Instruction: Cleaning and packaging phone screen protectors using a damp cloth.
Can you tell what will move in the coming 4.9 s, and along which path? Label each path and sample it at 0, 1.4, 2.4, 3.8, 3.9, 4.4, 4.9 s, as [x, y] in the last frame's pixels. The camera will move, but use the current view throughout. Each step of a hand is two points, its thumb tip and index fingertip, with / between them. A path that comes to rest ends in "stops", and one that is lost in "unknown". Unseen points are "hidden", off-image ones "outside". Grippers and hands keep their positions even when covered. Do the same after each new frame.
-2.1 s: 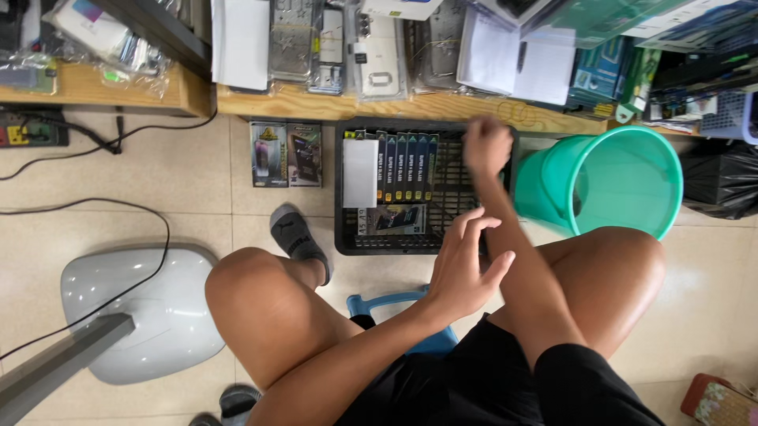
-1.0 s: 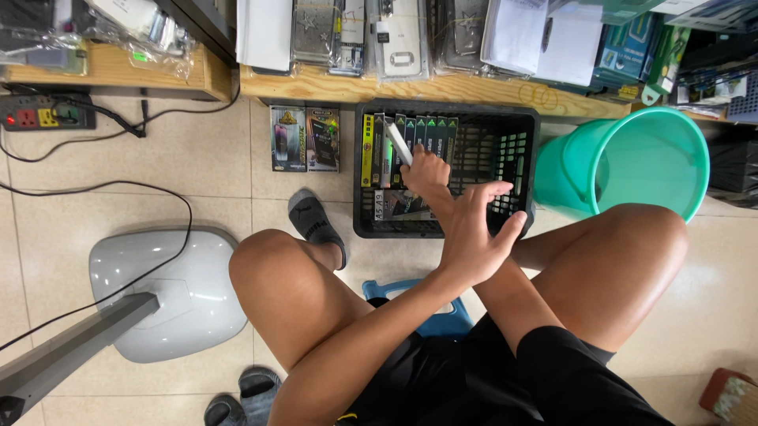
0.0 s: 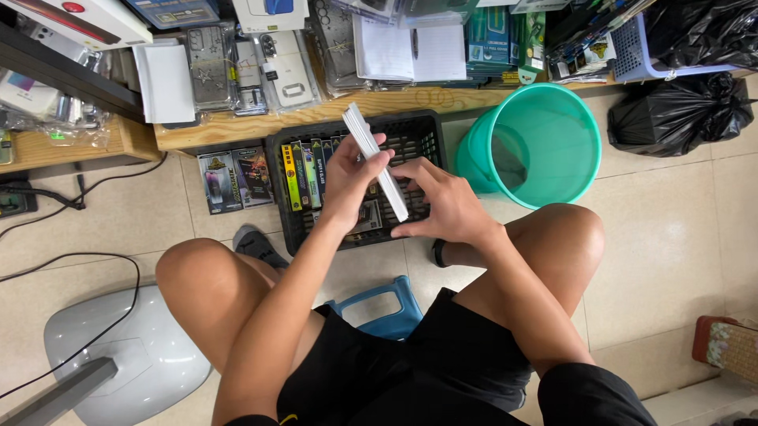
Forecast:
stack of white screen protector sleeves: [375, 161] [404, 148] [411, 148] [366, 137] [362, 140] [368, 136] [374, 131]
left hand: [388, 160]/[372, 130] [386, 163]/[357, 131] [388, 168]/[360, 131] [382, 161]/[350, 125] [381, 161]/[347, 126] [369, 153]/[345, 120] [372, 157]/[349, 122]
right hand: [392, 234]/[397, 177] [392, 176]/[388, 168] [389, 176]/[388, 177] [389, 158]/[381, 126] [374, 177]/[378, 130] [395, 161]/[402, 126] [390, 156]/[386, 125]

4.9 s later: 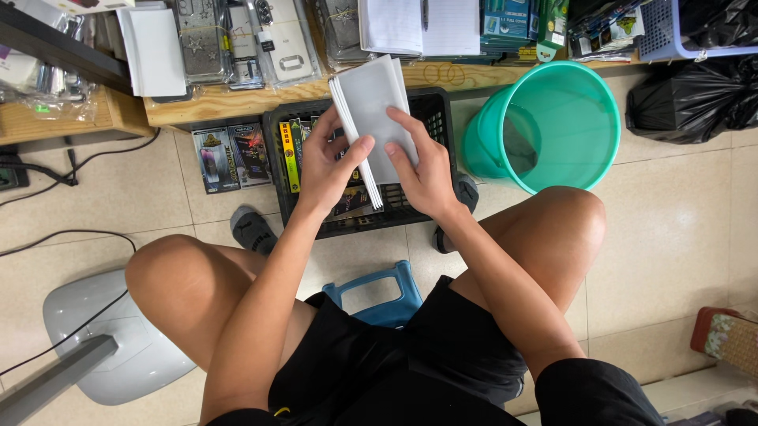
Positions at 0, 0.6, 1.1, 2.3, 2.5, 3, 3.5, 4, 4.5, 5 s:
stack of white screen protector sleeves: [372, 124] [370, 126] [370, 125] [370, 126] [370, 125] [367, 125] [335, 132] [375, 147] [364, 150] [349, 146]
left hand: [373, 142]/[349, 102] [375, 143]/[345, 102] [373, 142]/[347, 101] [374, 141]/[341, 100] [372, 137]/[342, 100] [369, 134]/[336, 100] [368, 134]/[305, 98] [421, 174]/[373, 107] [399, 170]/[376, 131] [343, 125]/[316, 110]
right hand: [393, 142]/[389, 107] [374, 166]/[382, 111] [397, 145]/[405, 109] [371, 173]/[376, 127] [379, 166]/[377, 127] [373, 183]/[386, 121] [369, 164]/[363, 143] [390, 138]/[375, 137] [387, 130]/[370, 127] [371, 171]/[367, 151]

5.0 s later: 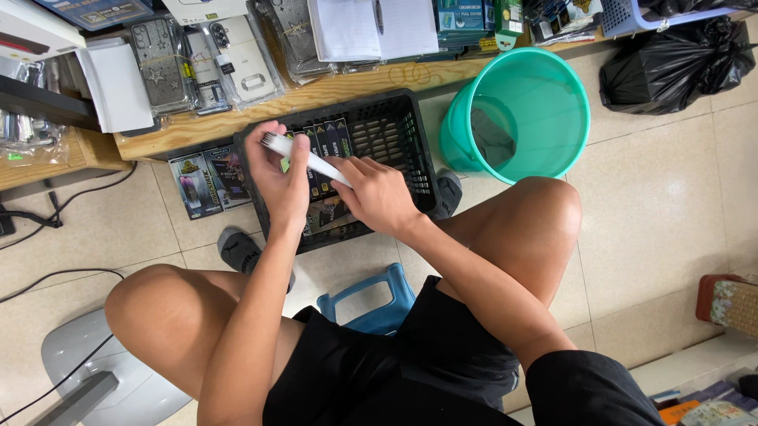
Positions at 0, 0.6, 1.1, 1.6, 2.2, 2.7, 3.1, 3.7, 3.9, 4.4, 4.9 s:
stack of white screen protector sleeves: [310, 160] [314, 150] [296, 156] [298, 148] [287, 144] [293, 134] [263, 163] [245, 159] [230, 153] [274, 169] [275, 172]
left hand: [300, 140]/[273, 129] [302, 137]/[249, 126] [247, 142]/[298, 122] [251, 148]/[290, 157] [263, 148]/[267, 157] [254, 143]/[232, 119] [254, 142]/[242, 140] [250, 143]/[223, 138] [238, 146]/[201, 144] [286, 176]/[261, 142] [365, 194]/[337, 156]
right hand: [335, 183]/[328, 163] [331, 171]/[329, 173] [316, 181]/[312, 183] [314, 175]/[310, 179] [302, 173]/[302, 178] [297, 172]/[304, 150] [279, 219]/[281, 172] [286, 199]/[293, 183] [283, 188]/[290, 183] [281, 183]/[284, 177] [290, 181]/[299, 180]

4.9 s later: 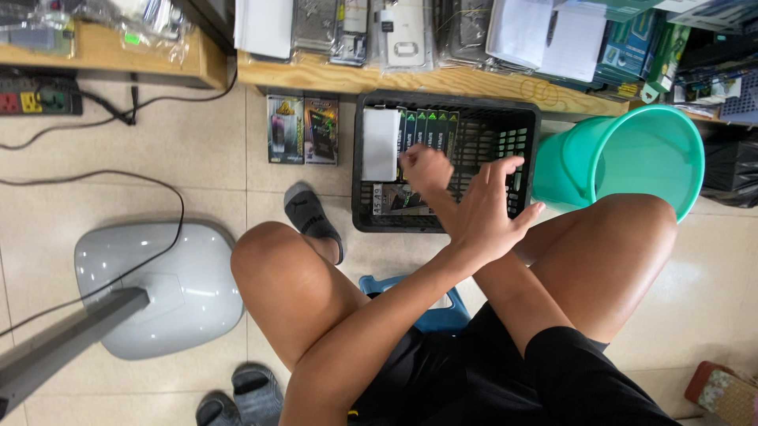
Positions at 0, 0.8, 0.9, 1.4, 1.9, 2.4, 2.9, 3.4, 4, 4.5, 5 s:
open lined notebook: [546, 37] [546, 37] [546, 37] [546, 37] [567, 63] [675, 227] [607, 251] [602, 268] [655, 282] [644, 285] [649, 286]
black and clear pen: [551, 27] [542, 31] [551, 38] [577, 78] [605, 121] [679, 334] [641, 346] [716, 362] [598, 333] [669, 375] [636, 324]
left hand: [539, 209]/[519, 161] [565, 212]/[558, 200] [555, 214]/[554, 207] [533, 235]/[543, 217] [528, 161]/[539, 169] [603, 255]/[579, 223] [562, 279]/[540, 280] [561, 294]/[537, 304] [638, 307]/[611, 300] [643, 309]/[606, 302] [628, 302]/[611, 299]
right hand: [399, 159]/[406, 160] [543, 31]/[540, 44] [559, 43]/[550, 46] [568, 78]/[549, 91] [608, 95]/[605, 112] [703, 312]/[703, 330] [694, 371]/[671, 367] outside [619, 319]/[620, 322] [724, 394]/[681, 340] [631, 290]/[638, 285]

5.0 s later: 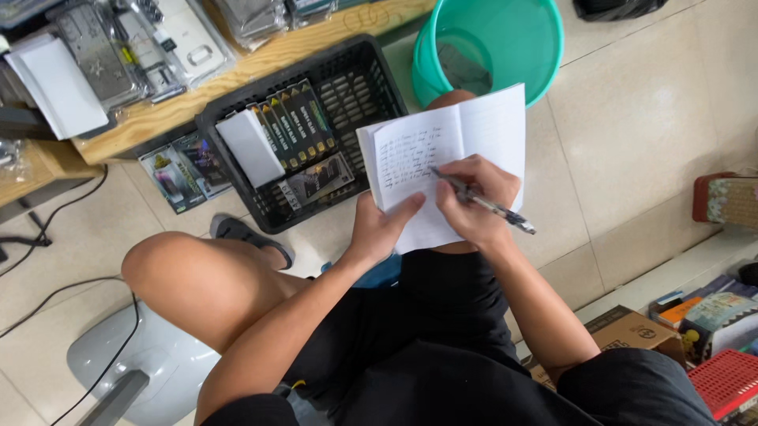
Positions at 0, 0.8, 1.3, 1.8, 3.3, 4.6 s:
black and clear pen: [483, 201] [492, 209] [491, 210] [494, 211] [495, 210] [568, 157]
left hand: [432, 191]/[426, 195] [438, 185]/[432, 189] [437, 191]/[428, 198] [436, 189]/[430, 193] [437, 192]/[431, 195] [410, 188]/[398, 186]
right hand: [438, 177]/[442, 169] [452, 178]/[460, 182] [452, 179]/[456, 184] [455, 179]/[460, 185] [458, 178]/[464, 185] [556, 125]/[558, 134]

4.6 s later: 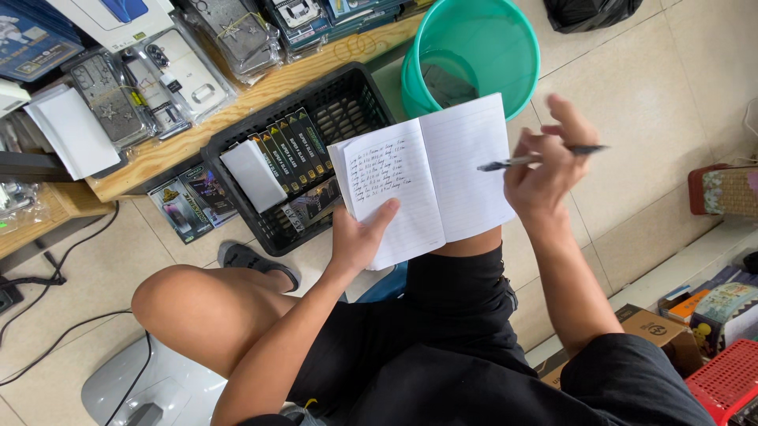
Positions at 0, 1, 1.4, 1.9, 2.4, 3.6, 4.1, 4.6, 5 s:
stack of white screen protector sleeves: [253, 175] [253, 175] [253, 175] [253, 175] [253, 175] [266, 159] [343, 167] [339, 190] [334, 201]
open lined notebook: [425, 180] [413, 208] [325, 166] [274, 9] [227, 59] stops
black and clear pen: [541, 157] [435, 199] [385, 146] [324, 14] outside hidden hidden hidden hidden
left hand: [404, 198]/[393, 197] [403, 207]/[396, 207] [358, 173]/[355, 180] [354, 163]/[334, 148] [371, 175]/[363, 165] [367, 194]/[352, 175] [382, 207]/[369, 182] [388, 205]/[380, 184] [380, 201]/[376, 183]
right hand: [530, 130]/[532, 137] [464, 231]/[415, 218] [402, 162]/[413, 155] [336, 20]/[354, 30] [340, 61]/[333, 84] [282, 172]/[286, 159] [339, 179]/[354, 171] [340, 198]/[343, 177] [338, 202]/[339, 187]

